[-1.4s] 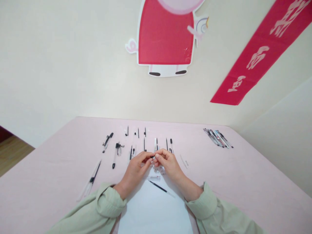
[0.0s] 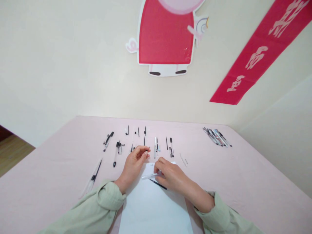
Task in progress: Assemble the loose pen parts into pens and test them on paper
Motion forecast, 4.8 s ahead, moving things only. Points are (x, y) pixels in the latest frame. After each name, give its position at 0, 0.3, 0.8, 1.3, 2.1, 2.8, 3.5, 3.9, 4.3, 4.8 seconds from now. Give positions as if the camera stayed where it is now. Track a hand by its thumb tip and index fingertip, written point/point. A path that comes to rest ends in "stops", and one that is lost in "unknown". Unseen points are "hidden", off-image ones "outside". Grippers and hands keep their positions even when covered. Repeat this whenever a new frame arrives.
black ink refill: (158, 185) (158, 185) (158, 185) (158, 185) (158, 185) (158, 185) (158, 185) (167, 186) (162, 180) (155, 159)
clear rear pen barrel with clip: (150, 176) (160, 152) (160, 151) (158, 153) (158, 155) (157, 159) (158, 155) (166, 144) (172, 140) (172, 142)
small pen click plunger: (148, 153) (148, 150) (150, 151) (150, 152) (154, 154) (156, 158) (159, 156) (167, 148) (169, 146) (173, 144)
left hand: (148, 152)/(149, 150) (147, 150)/(147, 150) (149, 153)/(150, 152) (149, 153)/(149, 152) (151, 156)/(151, 153) (151, 156)/(150, 155) (150, 154)/(150, 150) (162, 187)/(165, 187) (157, 179)/(160, 179) (151, 161)/(153, 163)
right hand: (159, 176)/(156, 174) (165, 153)/(163, 151) (164, 152)/(162, 150) (163, 154)/(160, 152) (161, 157)/(159, 153) (156, 162)/(153, 159) (159, 159)/(156, 156) (167, 150)/(165, 147) (173, 144)/(172, 142) (176, 147)/(173, 147)

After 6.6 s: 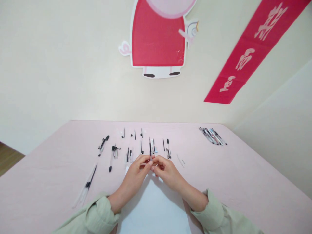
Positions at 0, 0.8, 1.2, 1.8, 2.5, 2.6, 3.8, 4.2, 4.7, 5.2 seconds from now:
black ink refill: (150, 148) (159, 161) (159, 161) (159, 155) stops
clear rear pen barrel with clip: (152, 162) (154, 174) (153, 174) (153, 168) (154, 168) stops
small metal spring: (184, 162) (184, 162) (184, 162) (184, 162) (184, 158) (179, 147) (162, 148) (161, 152) hidden hidden
left hand: (152, 163)/(155, 160) (157, 170)/(159, 177) (157, 171)/(159, 177) (156, 167)/(156, 174) (156, 168)/(157, 172) stops
right hand: (150, 167)/(150, 167) (161, 152)/(162, 155) (160, 153)/(164, 157) (187, 157)/(187, 158) (186, 156)/(184, 155) (180, 148)/(177, 143) (162, 148)/(163, 145) (161, 149)/(162, 149) (175, 146)/(173, 143) (180, 154)/(180, 155)

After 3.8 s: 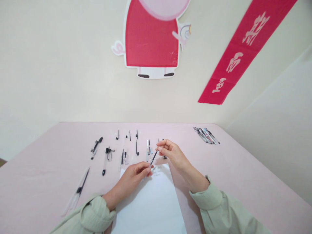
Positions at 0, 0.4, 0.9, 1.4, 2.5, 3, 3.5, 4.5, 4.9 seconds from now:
clear rear pen barrel with clip: (149, 169) (148, 168) (148, 167) (148, 167) (148, 168) (148, 168) (148, 167) (140, 162) (139, 163)
clear front pen barrel: hidden hidden hidden (174, 159) (163, 141) (164, 140) (164, 141) (159, 148) (155, 152)
left hand: (151, 169)/(153, 173) (151, 169)/(152, 175) (151, 168)/(151, 174) (151, 168)/(152, 173) (151, 168)/(152, 174) (152, 168)/(151, 174) (151, 168)/(151, 174) (144, 162)/(147, 163) (143, 161)/(146, 161)
right hand: (157, 149)/(158, 146) (156, 150)/(157, 150) (170, 146)/(169, 144) (175, 154)/(175, 155) (164, 139)/(162, 139) (164, 139)/(162, 139) (165, 139)/(163, 138) (160, 150)/(159, 147) (160, 153)/(158, 150)

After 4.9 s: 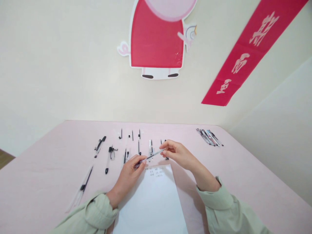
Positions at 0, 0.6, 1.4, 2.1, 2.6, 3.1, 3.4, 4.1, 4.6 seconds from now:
clear front pen barrel: (158, 152) (156, 154) (155, 156) stops
right hand: (162, 153)/(161, 150) (162, 154)/(160, 153) (160, 153)/(163, 160) (161, 156)/(163, 157) (160, 157)/(165, 162) (160, 154)/(165, 162) (160, 156)/(165, 164) (160, 155)/(165, 165) (160, 154)/(166, 162)

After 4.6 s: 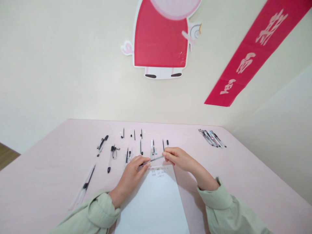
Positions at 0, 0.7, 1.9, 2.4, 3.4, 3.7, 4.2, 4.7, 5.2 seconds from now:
black ink refill: (153, 160) (153, 160) (161, 165) (161, 166) (158, 166) (165, 163) (178, 159) stops
clear rear pen barrel with clip: (145, 164) (145, 164) (160, 178) (160, 179) (158, 178) (154, 169) (181, 145) stops
clear front pen barrel: (157, 158) (157, 158) (162, 160) (161, 161) (158, 159) (164, 160) (177, 162) (175, 162) (175, 162)
left hand: (150, 163)/(152, 163) (149, 163)/(152, 163) (158, 184)/(165, 178) (158, 185)/(165, 181) (159, 184)/(163, 177) (155, 175)/(157, 163) (156, 178)/(153, 185) (154, 173)/(150, 184) (153, 170)/(151, 181)
right hand: (163, 154)/(168, 162) (162, 154)/(167, 161) (161, 148)/(163, 155) (159, 150)/(161, 157) (160, 148)/(158, 152) (154, 164)/(146, 160) (181, 133)/(177, 138) (183, 137)/(179, 137) (182, 137)/(180, 139)

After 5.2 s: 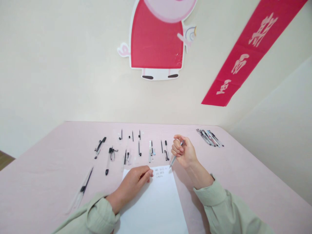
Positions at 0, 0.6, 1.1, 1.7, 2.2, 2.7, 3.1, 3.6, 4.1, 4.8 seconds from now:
black ink refill: (174, 159) (173, 159) (158, 169) (170, 163) (171, 164) (173, 165) (175, 168) (180, 171) stops
clear rear pen barrel with clip: (180, 146) (180, 145) (164, 155) (175, 147) (178, 148) (181, 156) (184, 161) (190, 171) (188, 172) (188, 174)
small pen click plunger: hidden (182, 140) (180, 141) (177, 142) (180, 147) (184, 154) (188, 158) (195, 172) (193, 172) (194, 176)
clear front pen barrel: (173, 162) (171, 162) (156, 173) (169, 167) (170, 167) (171, 167) (171, 171) (176, 171) stops
left hand: (151, 171)/(150, 182) (152, 171)/(151, 180) (155, 177)/(152, 182) (157, 182)/(156, 176) (155, 179)/(155, 178) (155, 184)/(158, 181) (154, 185)/(159, 180) stops
right hand: (179, 137)/(177, 139) (183, 133)/(175, 140) (165, 144)/(159, 149) (176, 136)/(173, 145) (178, 139)/(179, 148) (174, 149)/(167, 150) (174, 159)/(167, 165) (171, 168)/(173, 171) stops

